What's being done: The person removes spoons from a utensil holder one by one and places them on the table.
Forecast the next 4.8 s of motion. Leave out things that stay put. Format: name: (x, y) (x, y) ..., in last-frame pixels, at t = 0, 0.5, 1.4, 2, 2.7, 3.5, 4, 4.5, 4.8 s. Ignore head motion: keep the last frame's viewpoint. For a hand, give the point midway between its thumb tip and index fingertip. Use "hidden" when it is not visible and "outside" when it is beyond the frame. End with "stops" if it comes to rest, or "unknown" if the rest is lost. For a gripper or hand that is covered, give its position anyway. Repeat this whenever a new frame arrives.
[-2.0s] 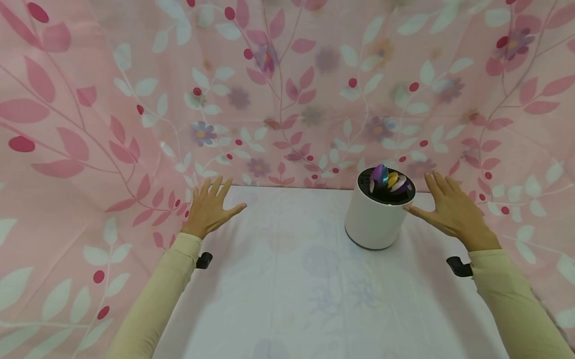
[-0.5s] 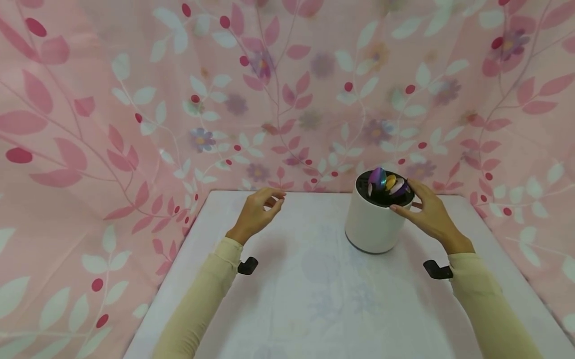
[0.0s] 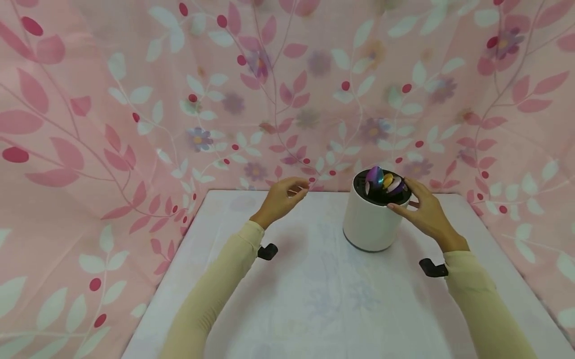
iridescent purple spoon with ornate handle: (376, 178) (376, 178) (382, 181) (381, 181) (376, 162) (339, 160) (311, 191) (304, 216) (302, 225)
left hand: (309, 189) (355, 179) (371, 178) (375, 176) (371, 138) (327, 127) (300, 159) (294, 185) (292, 197)

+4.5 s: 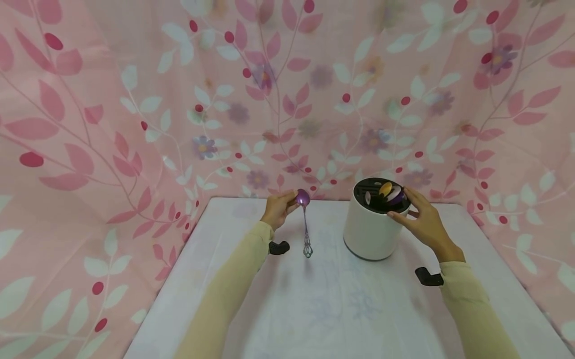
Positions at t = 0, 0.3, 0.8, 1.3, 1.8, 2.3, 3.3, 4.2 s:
iridescent purple spoon with ornate handle: (305, 222) (304, 231) (304, 243) (307, 250) (308, 251) (309, 253) (304, 270) (304, 270)
left hand: (296, 192) (294, 204) (295, 217) (298, 224) (298, 228) (298, 230) (268, 229) (319, 191)

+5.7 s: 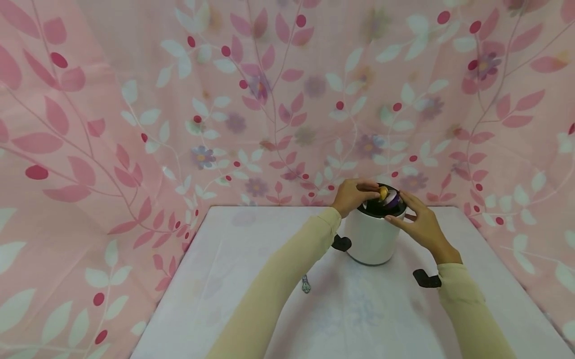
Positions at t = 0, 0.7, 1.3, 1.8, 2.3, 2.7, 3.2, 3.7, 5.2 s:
gold spoon: (384, 192) (390, 206) (386, 195) (379, 187) (361, 165) (335, 159) (295, 171) (281, 193) (278, 252)
left hand: (379, 190) (385, 203) (382, 191) (377, 168) (355, 140) (328, 132) (288, 144) (273, 166) (271, 223)

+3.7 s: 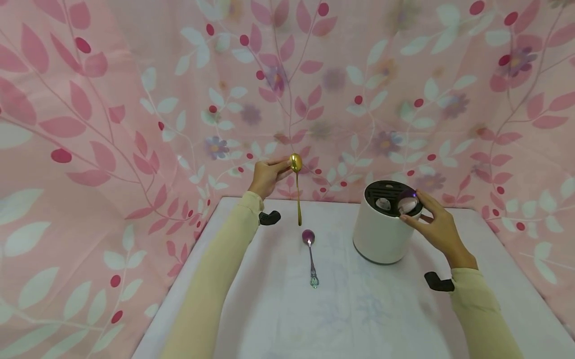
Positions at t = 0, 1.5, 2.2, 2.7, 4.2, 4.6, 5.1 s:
gold spoon: (297, 188) (291, 247) (291, 251) (291, 254) (284, 241) stops
left hand: (288, 160) (282, 217) (281, 224) (284, 228) (272, 233) (280, 227) (330, 196)

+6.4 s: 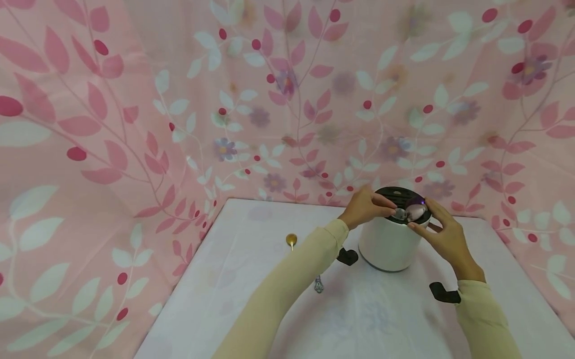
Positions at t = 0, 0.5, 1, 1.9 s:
small silver spoon: (399, 214) (399, 210) (396, 202) (377, 172)
left hand: (396, 211) (395, 206) (395, 191) (367, 146)

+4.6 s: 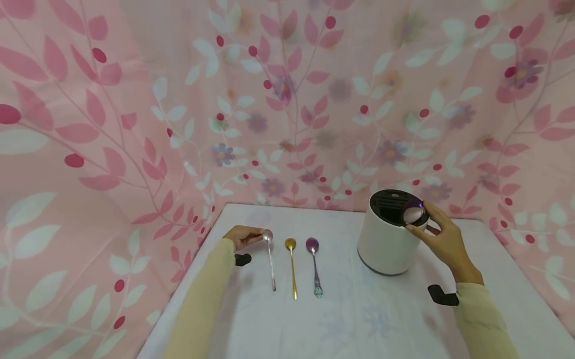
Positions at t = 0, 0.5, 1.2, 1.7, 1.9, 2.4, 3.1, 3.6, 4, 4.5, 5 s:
left hand: (261, 232) (260, 235) (261, 238) (260, 239) (261, 239) (255, 238) (297, 213) (347, 203) (383, 201) (410, 215) (404, 216)

